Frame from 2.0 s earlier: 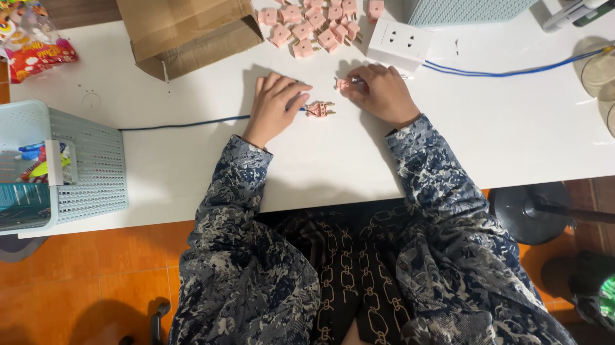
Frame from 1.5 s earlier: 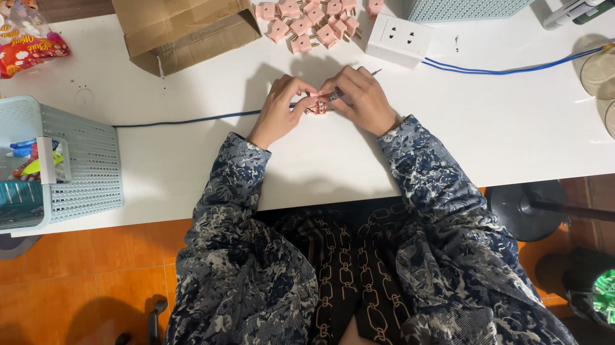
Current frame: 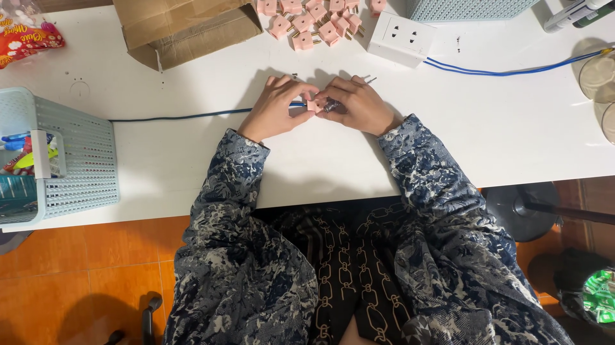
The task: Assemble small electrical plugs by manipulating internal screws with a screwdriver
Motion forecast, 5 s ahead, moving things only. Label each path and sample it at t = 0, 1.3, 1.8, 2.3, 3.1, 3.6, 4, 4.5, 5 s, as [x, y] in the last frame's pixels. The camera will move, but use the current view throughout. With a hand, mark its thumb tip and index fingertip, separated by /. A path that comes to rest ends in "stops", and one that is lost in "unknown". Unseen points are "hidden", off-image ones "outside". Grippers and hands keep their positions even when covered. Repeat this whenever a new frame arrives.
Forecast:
pink wired plug: [313, 105] [317, 101] [317, 102] [316, 105] [288, 63] [285, 58] [288, 61] [297, 72] [304, 72]
small clear-handled screwdriver: [338, 100] hidden hidden hidden [342, 71] [319, 83] [316, 85] [321, 83] [325, 77]
dark blue plug cable: [192, 116] [190, 109] [189, 109] [186, 114] [183, 106] [174, 105] stops
left hand: [313, 115]/[318, 91] [315, 109]/[315, 97] [314, 109]/[316, 96] [314, 112]/[318, 100] [285, 70]/[282, 52] [282, 68]/[278, 52] [285, 70]/[286, 53] [298, 79]/[299, 62] [300, 78]/[303, 67]

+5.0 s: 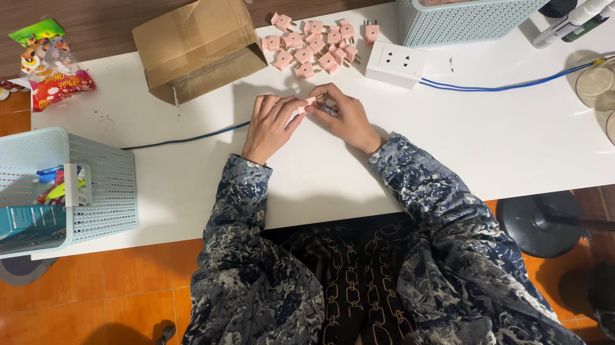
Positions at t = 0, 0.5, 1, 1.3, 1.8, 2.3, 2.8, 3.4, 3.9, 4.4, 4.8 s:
pink wired plug: [307, 104] [307, 105] [306, 107] [307, 106] [308, 107] [309, 107] [310, 107] [297, 95] [279, 80] [283, 81] [296, 90]
small clear-handled screwdriver: [328, 108] [328, 109] [328, 108] [328, 108] [329, 107] [332, 106] [333, 106] [344, 95] [313, 102] [310, 104] [315, 105]
left hand: [304, 111]/[307, 101] [306, 112]/[308, 101] [307, 112]/[309, 103] [307, 112]/[310, 103] [307, 113]/[310, 104] [307, 112]/[309, 104] [305, 109]/[307, 110] [295, 101]/[291, 91] [279, 90]/[270, 76] [284, 91]/[278, 83] [295, 97]/[292, 89]
right hand: [309, 110]/[311, 95] [310, 110]/[313, 94] [312, 108]/[314, 95] [312, 108]/[314, 95] [313, 107]/[314, 93] [315, 104]/[315, 90] [316, 105]/[314, 90] [327, 91]/[328, 78] [301, 100]/[305, 96] [308, 107]/[309, 99] [309, 103]/[309, 96]

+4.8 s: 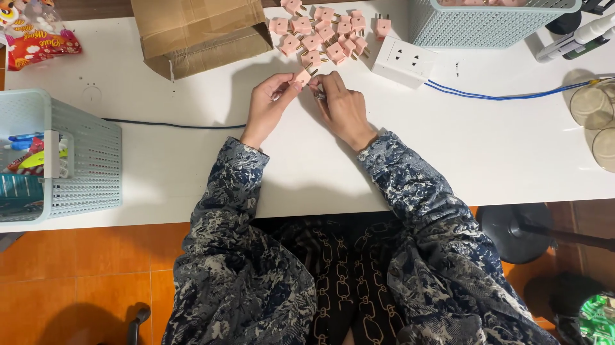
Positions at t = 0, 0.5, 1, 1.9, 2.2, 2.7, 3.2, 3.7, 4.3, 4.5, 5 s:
pink wired plug: [303, 78] [305, 81] [310, 85] [288, 70] [293, 72] [301, 76] [316, 72] [305, 72] [305, 76] [304, 76] [300, 75]
small clear-handled screwdriver: [321, 96] [317, 96] [330, 84] [328, 93] [330, 94] [338, 84] [349, 84] [329, 84] [332, 89] [333, 88] [321, 93]
dark blue plug cable: [183, 126] [184, 124] [184, 125] [177, 127] [177, 131] [175, 148] [183, 136] [186, 122] stops
left hand: [300, 86]/[298, 77] [307, 87]/[306, 79] [306, 91]/[306, 90] [281, 77]/[285, 74] [288, 82]/[289, 73] [299, 89]/[300, 83] [314, 84]/[313, 76] [306, 82]/[299, 70] [305, 85]/[297, 76] [305, 87]/[297, 77] [301, 84]/[295, 77]
right hand: [315, 93]/[316, 85] [314, 96]/[315, 87] [311, 90]/[326, 78] [328, 96]/[327, 88] [328, 98]/[327, 90] [338, 90]/[342, 83] [346, 89]/[355, 84] [332, 88]/[337, 83] [333, 89]/[335, 87] [332, 92]/[337, 88] [328, 96]/[327, 101]

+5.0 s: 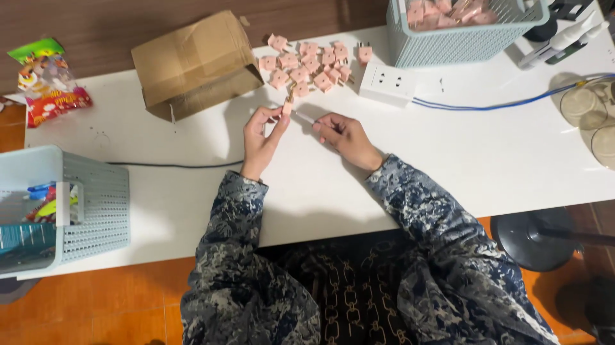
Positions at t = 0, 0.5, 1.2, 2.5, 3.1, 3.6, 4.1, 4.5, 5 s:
pink wired plug: [287, 108] [290, 109] [288, 105] [292, 137] [302, 139] [303, 141] [305, 140] [305, 133] [307, 141]
small clear-handled screwdriver: [310, 122] [312, 119] [323, 117] [332, 113] stops
white socket box with blue wires: [387, 83] [387, 83] [387, 83] [313, 144] [312, 148] [310, 144] [313, 143] [313, 135] [314, 145]
dark blue plug cable: [183, 166] [184, 166] [195, 155] [192, 149] [192, 160] [202, 157] stops
left hand: [289, 116]/[283, 110] [290, 116]/[283, 111] [281, 114]/[282, 113] [292, 138]/[293, 144] [308, 146]/[299, 130] [406, 257]/[409, 254] [364, 302]/[404, 299] [357, 248]/[385, 244] [349, 301]/[363, 316]
right hand: [316, 125]/[316, 129] [315, 122]/[315, 121] [322, 122]/[327, 108] [300, 163]/[306, 120] [303, 163]/[305, 138] [316, 150]/[305, 131] [310, 163]/[303, 133] [310, 159]/[305, 129] [316, 164]/[308, 134]

